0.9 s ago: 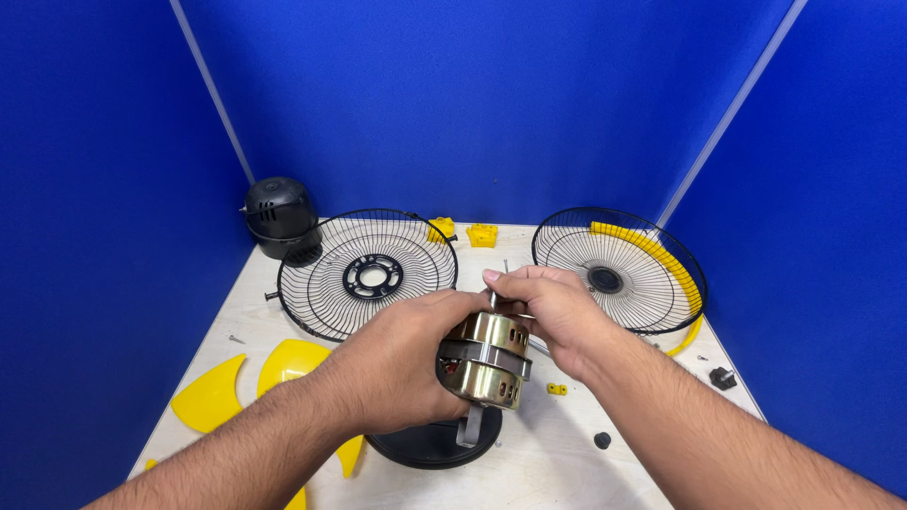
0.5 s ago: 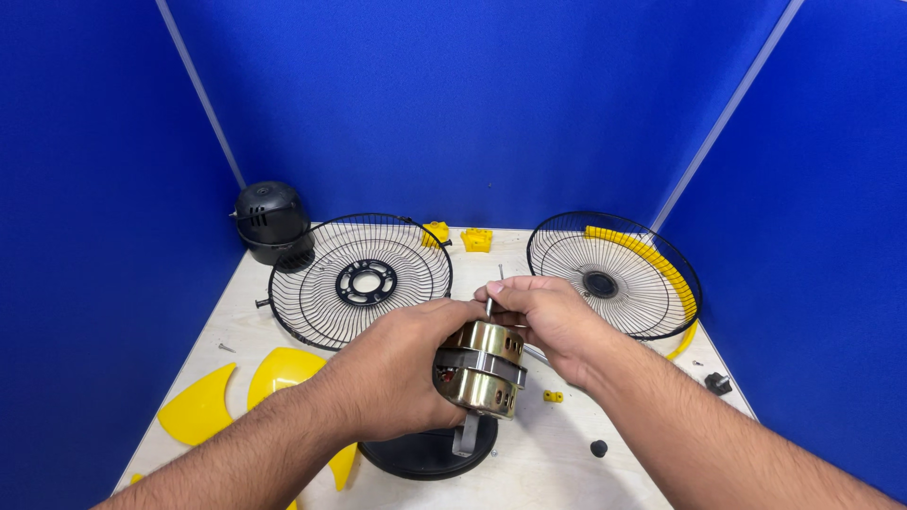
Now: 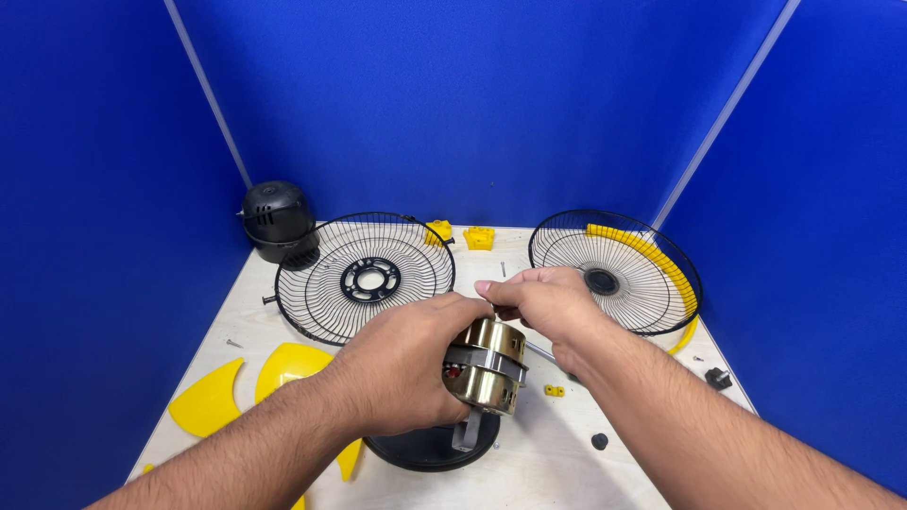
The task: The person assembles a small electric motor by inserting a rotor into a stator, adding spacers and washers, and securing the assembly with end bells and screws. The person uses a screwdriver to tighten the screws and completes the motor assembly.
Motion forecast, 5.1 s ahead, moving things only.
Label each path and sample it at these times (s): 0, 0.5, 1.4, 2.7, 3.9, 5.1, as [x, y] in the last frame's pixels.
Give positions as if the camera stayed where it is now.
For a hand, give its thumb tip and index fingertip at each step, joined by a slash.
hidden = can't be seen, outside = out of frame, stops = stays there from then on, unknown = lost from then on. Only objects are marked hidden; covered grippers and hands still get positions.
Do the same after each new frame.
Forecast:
brass-colored electric motor with shaft: [485, 366] [484, 375] [488, 377] [478, 377] [463, 324] [485, 354]
left hand: [477, 409]/[493, 317] [473, 426]/[492, 329] [474, 432]/[494, 323] [465, 422]/[488, 323] [466, 378]/[431, 293] [465, 386]/[498, 297]
right hand: [479, 290]/[495, 303] [483, 306]/[496, 322] [495, 314]/[490, 330] [486, 294]/[488, 312] [521, 291]/[473, 334] [504, 310]/[481, 337]

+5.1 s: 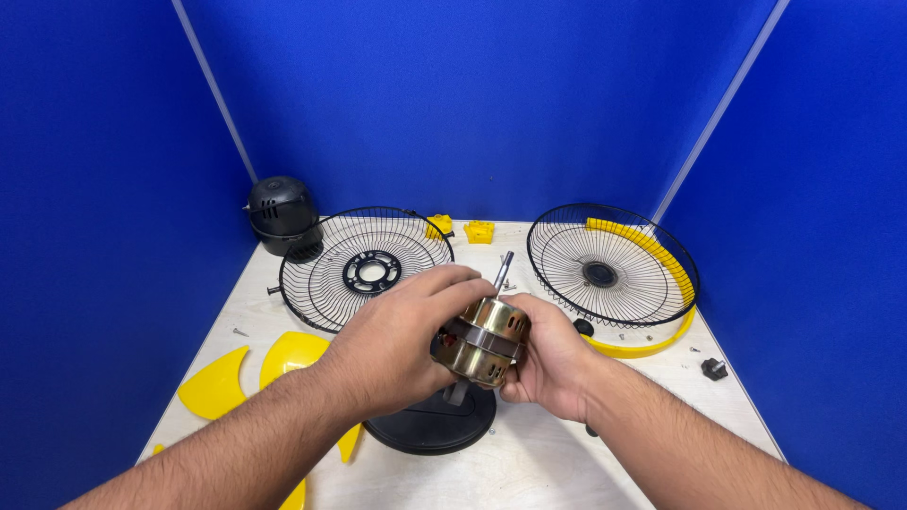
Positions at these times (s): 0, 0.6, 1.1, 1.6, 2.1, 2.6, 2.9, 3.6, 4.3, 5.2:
brass-colored electric motor with shaft: [483, 341] [493, 318] [475, 310] [447, 302] [469, 297] [512, 292] [521, 295] [488, 300] [437, 284] [424, 285]
left hand: [463, 370]/[494, 285] [474, 275]/[466, 318] [486, 285]/[476, 313] [470, 323]/[409, 296] [492, 317]/[426, 290] [534, 314]/[471, 289] [546, 316]/[480, 295] [515, 317]/[458, 299] [460, 303]/[402, 266] [443, 293]/[409, 282]
right hand: [502, 301]/[481, 327] [527, 282]/[495, 298] [514, 291]/[486, 304] [505, 319]/[506, 315] [526, 323]/[527, 307] [565, 313]/[571, 298] [575, 298]/[584, 327] [610, 310]/[606, 315] [533, 341]/[549, 330] [495, 347]/[507, 311]

